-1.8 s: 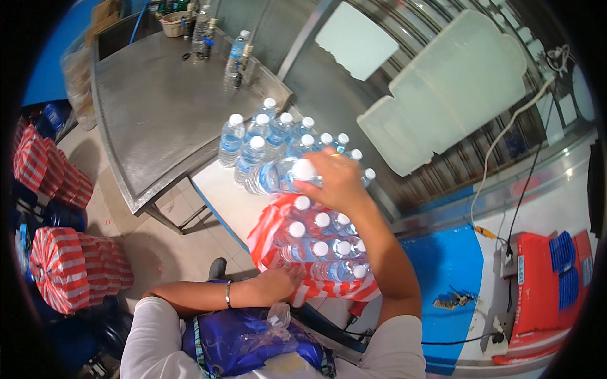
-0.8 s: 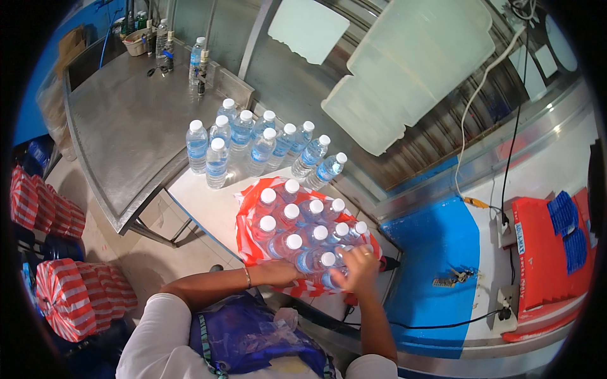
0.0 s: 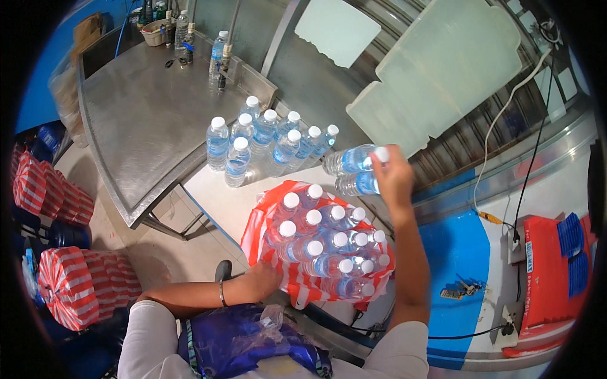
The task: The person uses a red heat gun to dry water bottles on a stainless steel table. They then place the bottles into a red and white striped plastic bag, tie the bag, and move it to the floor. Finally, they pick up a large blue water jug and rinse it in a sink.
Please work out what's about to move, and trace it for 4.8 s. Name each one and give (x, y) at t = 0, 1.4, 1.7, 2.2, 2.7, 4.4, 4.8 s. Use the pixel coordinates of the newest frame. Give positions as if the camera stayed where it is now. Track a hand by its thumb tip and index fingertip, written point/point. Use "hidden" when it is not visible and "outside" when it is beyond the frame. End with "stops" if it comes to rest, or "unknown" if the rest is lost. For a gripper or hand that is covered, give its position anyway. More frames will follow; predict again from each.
red and white striped plastic bag: (316, 246) (302, 245) (307, 248) (314, 247) (318, 246) (313, 251) (323, 234)
pair of clear water bottles: (295, 151) (288, 154) (305, 163) (291, 255) (283, 262) hidden hidden
pair of clear water bottles: (228, 153) (228, 153) (228, 153) (228, 153) (228, 153) (315, 186) (291, 241)
left hand: (271, 290)/(275, 274) (271, 281)/(278, 272) (258, 277)/(263, 271) (252, 287)/(256, 280) (257, 288)/(259, 282) (259, 268)/(261, 262) (254, 266)/(254, 263)
right hand: (371, 157)/(384, 153) (290, 148)/(297, 130) (318, 156)/(333, 142) (309, 237)/(322, 226) (276, 264)/(290, 252) (346, 150)/(364, 136) (298, 205)/(312, 195)

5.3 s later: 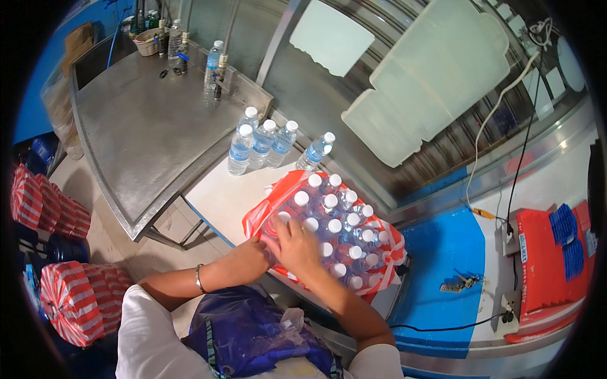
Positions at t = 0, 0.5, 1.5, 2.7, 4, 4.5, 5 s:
pair of clear water bottles: (285, 237) (289, 259) (289, 259) (289, 259) hidden hidden hidden
pair of clear water bottles: (251, 148) (246, 148) (353, 285) (359, 258) hidden hidden hidden
clear water bottle: (248, 121) (248, 121) (248, 121) (248, 138) (314, 196) (315, 206) hidden
left hand: (263, 267)/(263, 263) (264, 272)/(267, 267) (285, 306)/(291, 299) (260, 126)/(258, 112) (287, 197)/(290, 182) (287, 195)/(294, 187) (310, 194)/(320, 181)
right hand: (266, 236)/(276, 216) (249, 141)/(247, 119) (381, 290)/(398, 273) (348, 248)/(361, 229) (310, 200)/(324, 185) (307, 217)/(318, 205) (324, 135)/(329, 134)

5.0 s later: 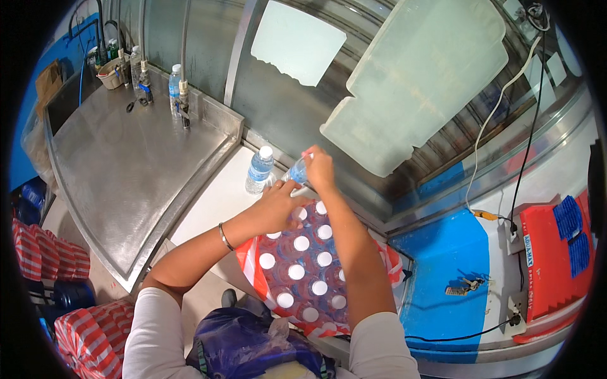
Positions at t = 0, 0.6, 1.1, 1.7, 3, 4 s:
clear water bottle: (299, 171) (326, 201) (339, 201) (401, 253) (338, 211) (331, 214)
left hand: (296, 224)/(305, 208) (277, 210)/(278, 196) (285, 219)/(283, 203) (351, 261)/(363, 240) (276, 225)/(281, 211) (268, 163)/(270, 147)
right hand: (304, 153)/(309, 150) (356, 170)/(358, 175) (375, 167)/(379, 177) (445, 234)/(440, 244) (385, 189)/(384, 193) (328, 217)/(329, 191)

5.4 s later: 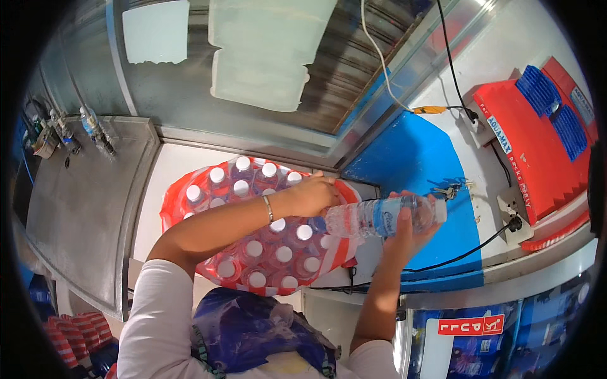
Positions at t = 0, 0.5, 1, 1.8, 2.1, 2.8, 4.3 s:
red and white striped plastic bag: (261, 227) (263, 224) (259, 223) (256, 228) (258, 222) (253, 221) (248, 204)
clear water bottle: (381, 217) (330, 202) (320, 220) hidden hidden hidden hidden
left hand: (324, 215)/(333, 205) (339, 169)/(339, 171) (334, 201)/(347, 184) (319, 218)/(333, 189) (186, 212)/(177, 191) (211, 137)/(213, 111) (214, 174)/(223, 165)
right hand: (399, 211)/(428, 199) (310, 209)/(339, 190) (340, 206)/(351, 192) (333, 231)/(332, 204) (357, 218)/(356, 209) (392, 200)/(390, 191) (330, 172)/(326, 170)

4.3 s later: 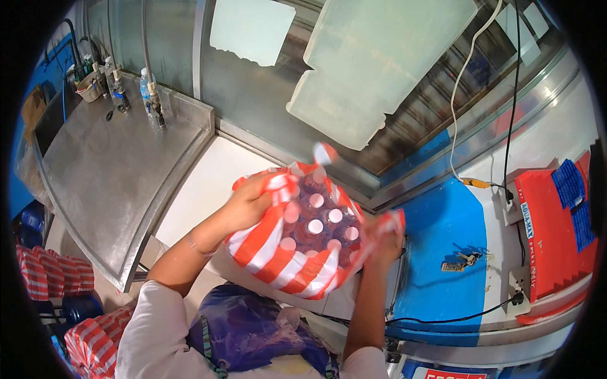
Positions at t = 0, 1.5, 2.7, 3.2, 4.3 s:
left hand: (280, 196)/(291, 191) (312, 180)/(314, 185) (275, 226)/(276, 221) (322, 208)/(325, 202) (312, 212)/(314, 201)
right hand: (380, 222)/(378, 220) (335, 186)/(334, 180) (329, 205)/(343, 204) (334, 231)/(347, 233) (316, 223)/(319, 221)

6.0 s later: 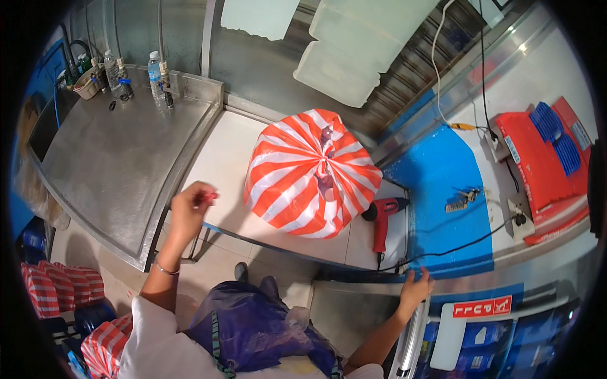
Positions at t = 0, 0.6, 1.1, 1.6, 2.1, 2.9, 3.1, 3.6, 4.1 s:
red and white striped plastic bag: (311, 174) (311, 174) (307, 173) (308, 178) (310, 172) (281, 207) (270, 218) (246, 253) (207, 332)
small red and white plastic scrap: (209, 197) (185, 238) (172, 168) (206, 165) (239, 162) stops
left hand: (213, 201)/(218, 195) (171, 247)/(174, 244) (156, 209)/(161, 187) (226, 184)/(223, 158) (265, 141)/(260, 134) (240, 224)/(226, 207) (288, 222)/(268, 189) (276, 267)/(256, 256) (215, 345)/(194, 340)
right hand: (413, 270)/(421, 265) (416, 282)/(420, 282) (351, 184)/(357, 172) (329, 148)/(335, 139) (324, 142)/(325, 135) (302, 194)/(301, 185) (293, 209)/(290, 200) (260, 266)/(257, 262) (211, 334)/(209, 332)

